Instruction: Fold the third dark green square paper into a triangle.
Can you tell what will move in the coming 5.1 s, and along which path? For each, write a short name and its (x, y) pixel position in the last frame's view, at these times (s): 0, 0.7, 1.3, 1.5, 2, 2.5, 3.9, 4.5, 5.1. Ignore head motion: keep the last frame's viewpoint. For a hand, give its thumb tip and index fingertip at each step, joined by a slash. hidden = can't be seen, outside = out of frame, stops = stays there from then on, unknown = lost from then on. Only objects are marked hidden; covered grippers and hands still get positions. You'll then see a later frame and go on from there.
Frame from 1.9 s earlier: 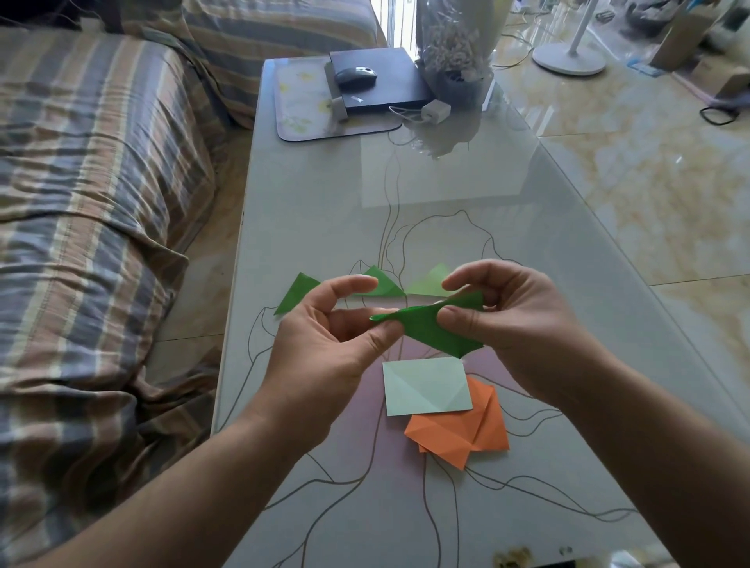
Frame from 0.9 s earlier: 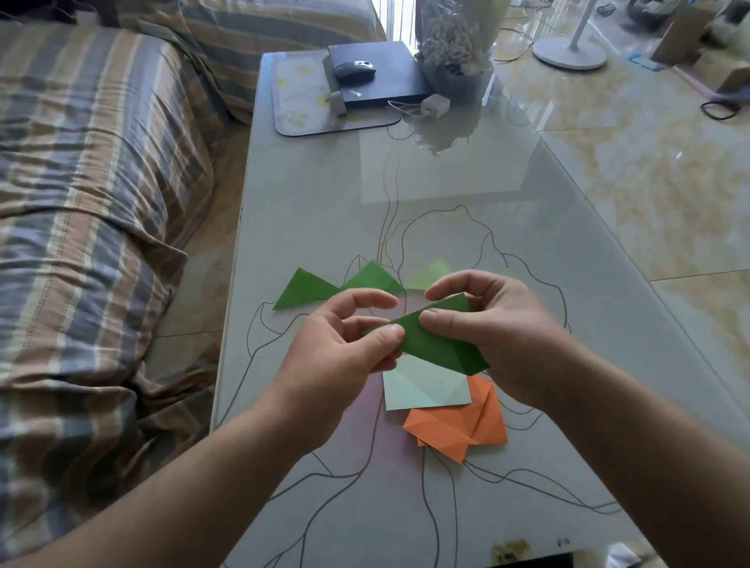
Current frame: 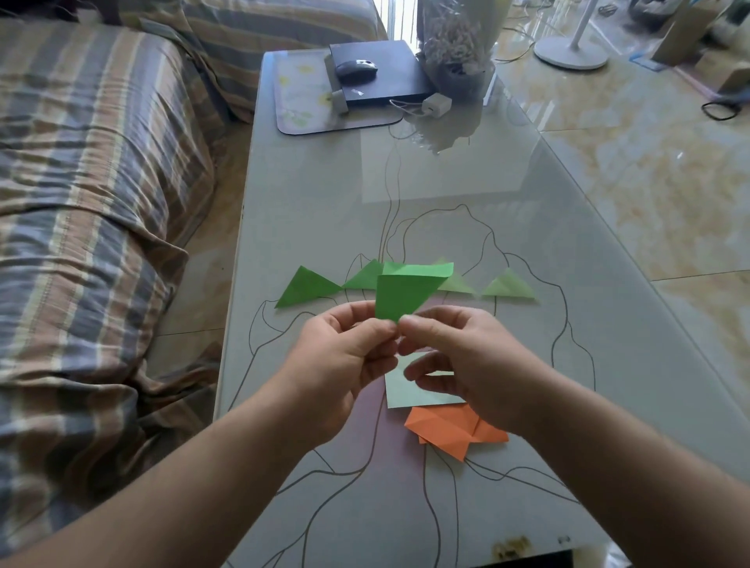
dark green origami paper: (404, 289) (420, 285) (417, 284) (414, 288) (413, 283) (408, 289) (404, 354) (402, 340) (402, 339)
left hand: (394, 328)/(395, 313) (409, 325)/(394, 315) (397, 330)/(392, 311) (394, 331)/(390, 311) (386, 324)/(377, 301) (376, 319)/(371, 294) (396, 326)/(397, 324) (383, 317)/(385, 321) (380, 316)/(382, 321)
right hand: (398, 322)/(398, 333) (401, 325)/(406, 334) (420, 311)/(428, 321) (425, 304)/(437, 316) (438, 295)/(449, 304) (440, 289)/(442, 304) (408, 332)/(405, 335) (422, 325)/(420, 331) (427, 322)/(427, 330)

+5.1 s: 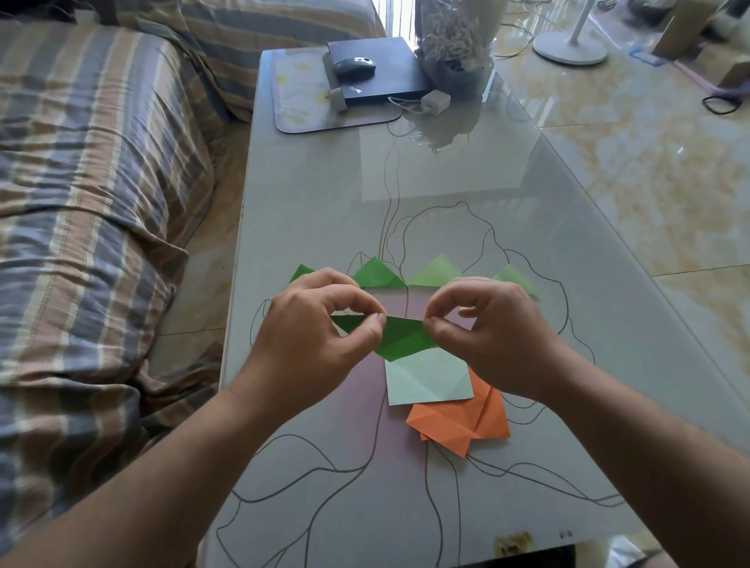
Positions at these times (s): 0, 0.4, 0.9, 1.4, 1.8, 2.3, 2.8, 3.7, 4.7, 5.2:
dark green origami paper: (402, 336) (405, 342) (415, 367) (404, 334) (405, 333) (419, 359) (426, 363) (398, 312) (400, 274) (393, 310)
left hand: (380, 313)/(382, 318) (375, 316)/(372, 323) (397, 336)/(402, 334) (374, 310)/(373, 321) (370, 314)/(371, 324) (389, 330)/(389, 328) (374, 314)/(375, 315) (377, 312)/(384, 305) (393, 304)/(390, 287) (366, 332)/(373, 266)
right hand: (427, 318)/(428, 327) (430, 326)/(430, 327) (404, 336)/(402, 344) (434, 318)/(430, 325) (455, 313)/(453, 309) (415, 338)/(420, 346) (417, 337)/(423, 346) (426, 304)/(417, 290) (419, 295)/(433, 276) (390, 344)/(404, 331)

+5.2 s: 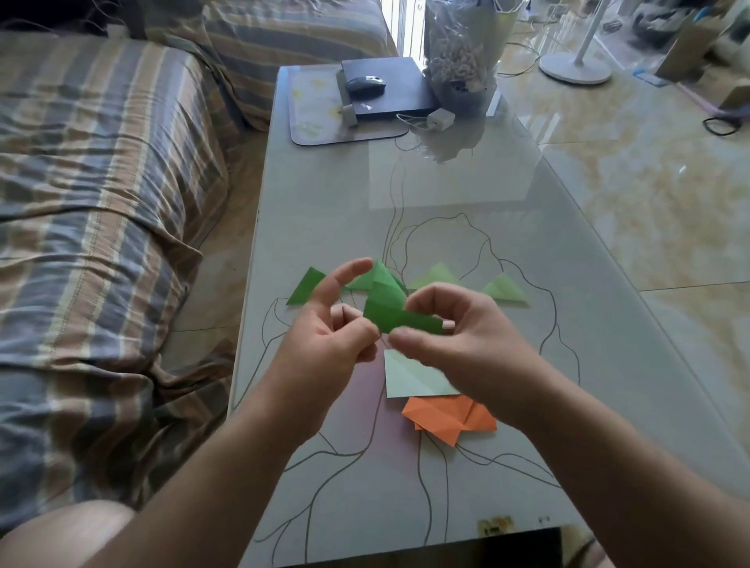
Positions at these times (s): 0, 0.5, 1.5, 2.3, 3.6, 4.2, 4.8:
dark green origami paper: (391, 308) (394, 296) (388, 322) (393, 281) (405, 278) (407, 280) (399, 277)
left hand: (368, 327)/(375, 270) (409, 314)/(373, 249) (367, 298)/(361, 236) (380, 311)/(394, 304) (393, 315)/(381, 295) (393, 318)/(390, 296) (384, 312)/(380, 289)
right hand: (389, 337)/(401, 326) (394, 325)/(408, 331) (424, 332)/(401, 332) (411, 314)/(416, 309) (402, 317)/(400, 318) (405, 321)/(400, 320) (412, 316)/(412, 319)

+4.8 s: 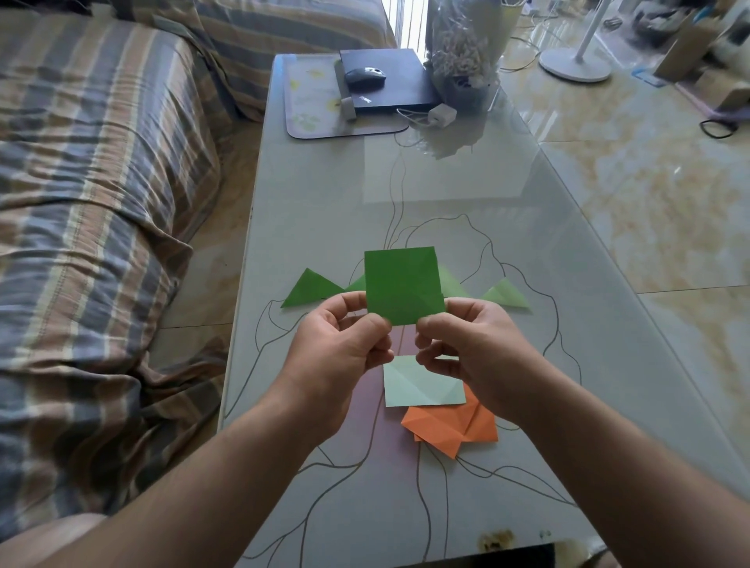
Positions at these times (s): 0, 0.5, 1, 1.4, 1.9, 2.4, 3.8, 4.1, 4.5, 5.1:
dark green origami paper: (403, 285) (396, 285) (407, 288) (394, 297) (402, 286) (404, 289) (387, 356) (383, 363) stops
left hand: (386, 321)/(382, 296) (377, 319)/(366, 293) (389, 318)/(382, 306) (405, 337)/(405, 344) (392, 324)/(385, 329) (385, 324)/(382, 331) (386, 329)/(386, 298) (381, 329)/(392, 323) (389, 336)/(395, 323) (391, 337)/(399, 325)
right hand: (416, 325)/(415, 329) (420, 324)/(434, 331) (418, 324)/(434, 331) (406, 334)/(419, 340) (410, 327)/(423, 335) (413, 327)/(425, 335) (402, 356)/(390, 317) (408, 368)/(386, 334) (411, 349)/(404, 337) (404, 340)/(406, 339)

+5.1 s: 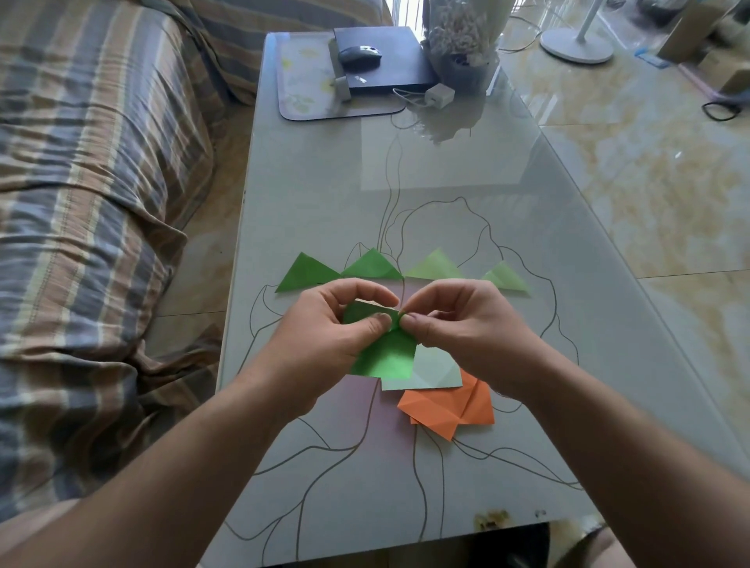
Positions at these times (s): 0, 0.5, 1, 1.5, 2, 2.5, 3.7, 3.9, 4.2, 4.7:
left hand: (387, 319)/(395, 307) (391, 315)/(396, 303) (404, 324)/(400, 301) (395, 319)/(394, 298) (394, 322)/(392, 301) (390, 326)/(390, 294) (393, 328)/(380, 273) (388, 326)/(375, 273) stops
right hand: (400, 322)/(402, 321) (398, 324)/(404, 313) (404, 317)/(408, 306) (403, 317)/(405, 294) (406, 316)/(407, 293) (408, 316)/(407, 292) (404, 334)/(399, 288) (399, 330)/(401, 279) (406, 326)/(409, 278) (411, 328)/(409, 276)

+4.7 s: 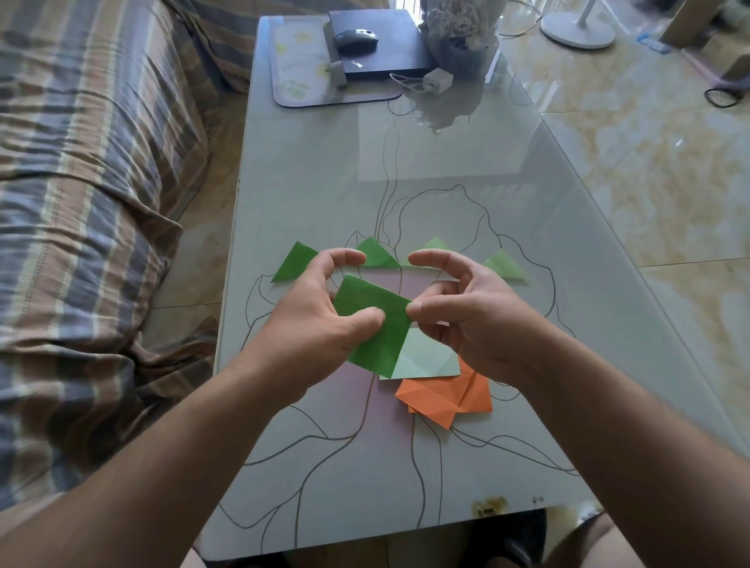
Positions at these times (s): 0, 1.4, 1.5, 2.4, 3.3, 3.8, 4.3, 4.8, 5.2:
dark green origami paper: (373, 327) (365, 330) (366, 330) (366, 315) (390, 292) (389, 270) (368, 276) (363, 274) (362, 276)
left hand: (382, 315)/(368, 259) (383, 318)/(350, 232) (385, 317)/(347, 234) (367, 294)/(375, 294) (384, 307)/(383, 279) (352, 287)/(359, 274) (395, 296)/(397, 290) (386, 293)/(385, 288) (385, 295)/(384, 289)
right hand: (408, 317)/(406, 264) (407, 307)/(410, 264) (406, 306)/(410, 264) (393, 330)/(398, 320) (409, 294)/(418, 285) (419, 283)/(423, 270) (400, 293)/(410, 284) (397, 301)/(410, 279) (403, 302)/(411, 274)

